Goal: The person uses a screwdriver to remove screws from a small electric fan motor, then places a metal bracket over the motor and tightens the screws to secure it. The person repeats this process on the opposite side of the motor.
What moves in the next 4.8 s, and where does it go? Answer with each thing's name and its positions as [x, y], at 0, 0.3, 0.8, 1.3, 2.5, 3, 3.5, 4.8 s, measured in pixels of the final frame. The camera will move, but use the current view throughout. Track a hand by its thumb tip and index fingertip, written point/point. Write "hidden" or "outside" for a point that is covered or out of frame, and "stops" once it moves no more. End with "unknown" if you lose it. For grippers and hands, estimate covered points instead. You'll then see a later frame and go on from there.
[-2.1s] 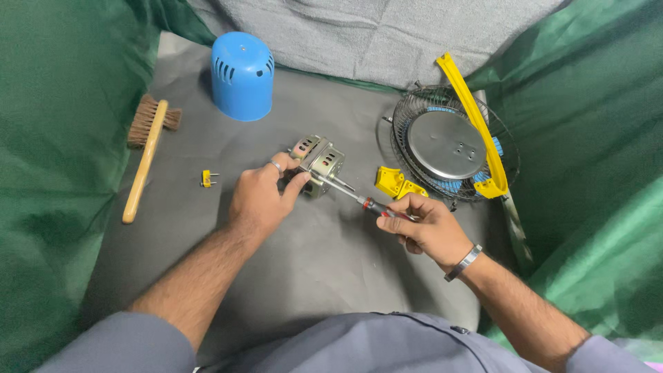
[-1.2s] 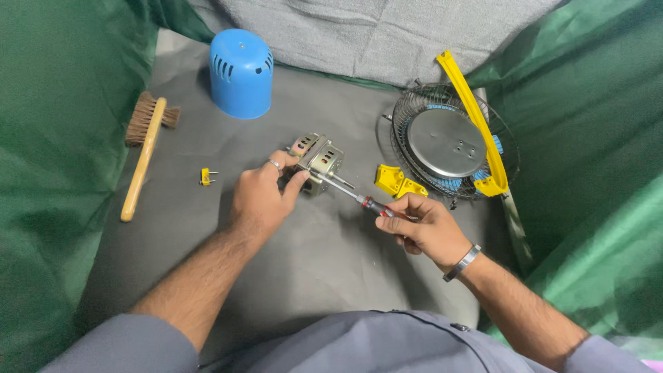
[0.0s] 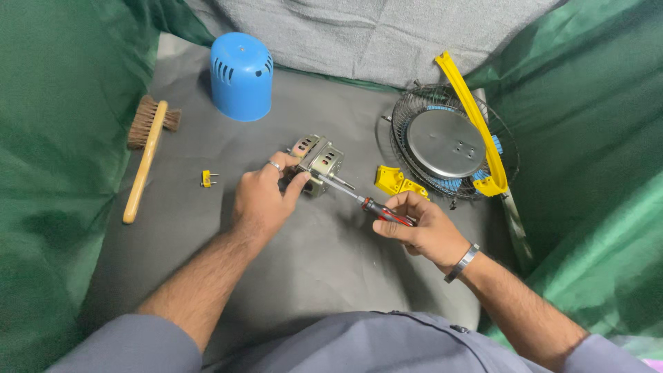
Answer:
right hand: [380, 225]/[386, 217] [384, 204]/[386, 221] [385, 215]/[380, 211] [380, 226]/[389, 213] [386, 217]/[382, 224] [385, 214]/[380, 217] [383, 218]/[378, 212] [385, 209]/[381, 220]

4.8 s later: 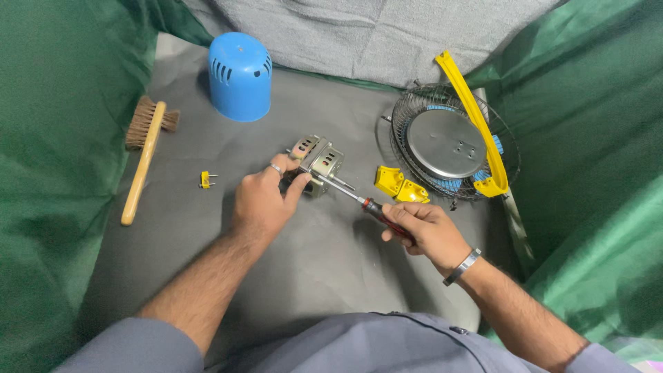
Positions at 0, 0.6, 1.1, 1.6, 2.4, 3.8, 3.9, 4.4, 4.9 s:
right hand: [387, 211]/[383, 221] [381, 234]/[388, 218] [381, 229]/[388, 217] [381, 231]/[387, 223] [382, 220]/[382, 215] [385, 216]/[380, 220] [380, 226]/[385, 214] [379, 228]/[388, 214] [386, 217]/[386, 222]

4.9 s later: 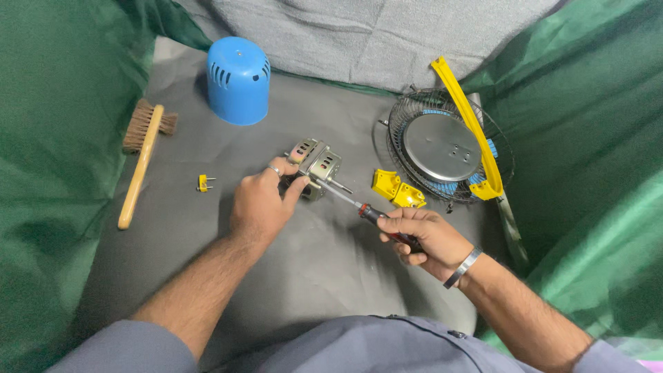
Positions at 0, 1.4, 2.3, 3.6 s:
left hand: [304, 182]/[292, 172] [301, 157]/[306, 138] [298, 154]/[309, 148] [296, 158]/[298, 148]
right hand: [383, 221]/[383, 226] [374, 233]/[380, 214] [375, 230]/[376, 212] [375, 232]/[374, 220]

